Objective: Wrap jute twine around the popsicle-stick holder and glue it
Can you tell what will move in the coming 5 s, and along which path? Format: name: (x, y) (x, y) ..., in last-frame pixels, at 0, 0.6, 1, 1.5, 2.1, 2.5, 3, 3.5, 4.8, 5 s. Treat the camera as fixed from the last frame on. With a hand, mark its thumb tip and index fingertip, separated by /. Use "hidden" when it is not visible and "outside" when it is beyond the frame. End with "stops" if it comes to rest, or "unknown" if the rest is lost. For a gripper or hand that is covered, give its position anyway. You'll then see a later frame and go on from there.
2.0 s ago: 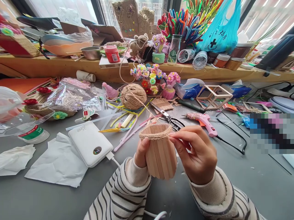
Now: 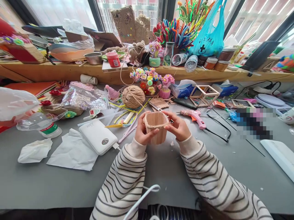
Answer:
left hand: (158, 131)/(149, 113) (164, 127)/(158, 108) (162, 129)/(156, 111) (159, 133)/(154, 114) (159, 132)/(147, 106) (159, 130)/(143, 108) (158, 130)/(148, 105) (155, 134)/(152, 107) (156, 128)/(155, 127) (159, 129)/(155, 127)
right hand: (163, 127)/(161, 113) (168, 125)/(165, 111) (166, 126)/(165, 112) (165, 129)/(163, 113) (164, 128)/(163, 113) (164, 128)/(163, 113) (164, 129)/(163, 113) (164, 129)/(163, 113) (165, 128)/(166, 118) (166, 126)/(167, 125)

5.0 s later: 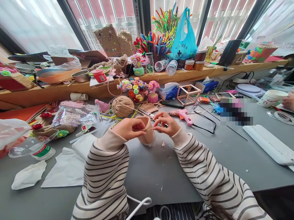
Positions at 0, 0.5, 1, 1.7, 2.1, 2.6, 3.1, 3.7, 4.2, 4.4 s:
popsicle-stick holder with twine rim: (146, 132) (146, 132) (143, 126) (139, 125) (138, 123) (138, 122) (140, 120) stops
large black-handled scissors: (151, 116) (151, 116) (156, 120) (160, 123) (170, 133) (178, 133) (164, 138) (159, 136) (155, 131) (155, 130)
left hand: (146, 133)/(144, 132) (148, 127)/(145, 128) (144, 114)/(142, 118) (138, 114)/(137, 117) (138, 113)/(138, 114) (134, 111)/(136, 113) (134, 110)/(136, 112) (135, 111)/(137, 113) stops
right hand: (152, 129)/(154, 128) (154, 122)/(155, 123) (159, 127)/(162, 124) (166, 135)/(165, 128) (171, 140)/(176, 140) (181, 143)/(180, 143) (164, 152)/(165, 149) (159, 151)/(162, 147) (156, 145)/(159, 141) (156, 143)/(159, 138)

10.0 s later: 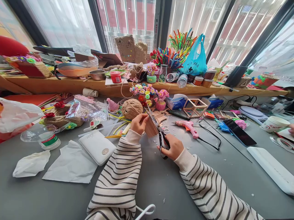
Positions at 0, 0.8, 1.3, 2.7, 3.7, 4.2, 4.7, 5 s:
large black-handled scissors: (160, 131) (160, 130) (159, 132) (164, 128) (166, 128) (166, 129) (166, 130) (169, 126)
left hand: (148, 117)/(149, 118) (147, 118)/(148, 118) (147, 118)/(148, 118) (147, 118)/(146, 120) (147, 121)/(146, 123) (147, 123)/(144, 126) (150, 136)/(147, 132) (150, 131)/(151, 126)
right hand: (158, 145)/(165, 144) (158, 144)/(165, 144) (157, 146)/(164, 145) (160, 140)/(169, 144) (162, 141)/(169, 144) (162, 141)/(170, 144) (166, 141)/(168, 143) (183, 134)/(175, 144)

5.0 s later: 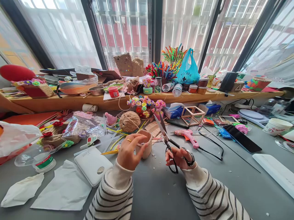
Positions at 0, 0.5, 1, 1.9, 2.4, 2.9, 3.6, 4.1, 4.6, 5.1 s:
large black-handled scissors: (166, 138) (171, 141) (170, 145) (161, 146) (162, 148) (164, 154) (168, 159) (144, 166) (143, 161) (104, 157)
left hand: (147, 145)/(148, 140) (175, 151)/(168, 144) (175, 147)/(174, 145) (159, 147)/(167, 153) (160, 152)/(166, 159) (161, 158)/(170, 168) (165, 161)/(173, 171) (143, 170)/(151, 181) (141, 164)/(148, 175) (104, 164)/(114, 170)
right hand: (181, 147)/(174, 158) (178, 160)/(169, 156) (167, 165)/(164, 151) (171, 136)/(168, 133) (168, 129)/(165, 134) (163, 134)/(161, 132) (179, 127)/(173, 143) (170, 143)/(174, 149) (154, 169)/(155, 171) (168, 140)/(167, 142)

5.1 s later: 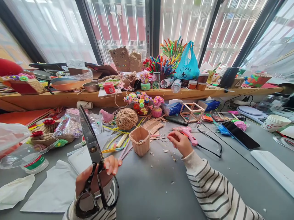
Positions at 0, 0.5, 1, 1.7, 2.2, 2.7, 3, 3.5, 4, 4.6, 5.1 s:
large black-handled scissors: (96, 158) (149, 169) (153, 165) (154, 168) (153, 167) (157, 162) (158, 158) (157, 160) (157, 160) (159, 158) (159, 157)
small silver scissors: (160, 137) (162, 141) (166, 138) (175, 134) (168, 151) (166, 158) (168, 158) (168, 157) (168, 158) (169, 157) (171, 155)
left hand: (96, 166)/(108, 171) (147, 172)/(153, 181) (153, 168)/(158, 178) (158, 167)/(156, 177) (154, 170)/(147, 173) (153, 167)/(152, 162) (154, 167)/(153, 160) (154, 166)/(153, 161) (155, 166)/(154, 160) (156, 166)/(157, 159) (155, 166)/(157, 159)
right hand: (166, 138)/(165, 139) (167, 143)/(166, 141) (169, 142)/(170, 143) (173, 139)/(176, 144) (173, 157)/(174, 159) (171, 163)/(177, 166) (171, 163)/(181, 171) (171, 164)/(181, 170) (172, 167)/(185, 173) (170, 165)/(184, 172) (173, 164)/(182, 166)

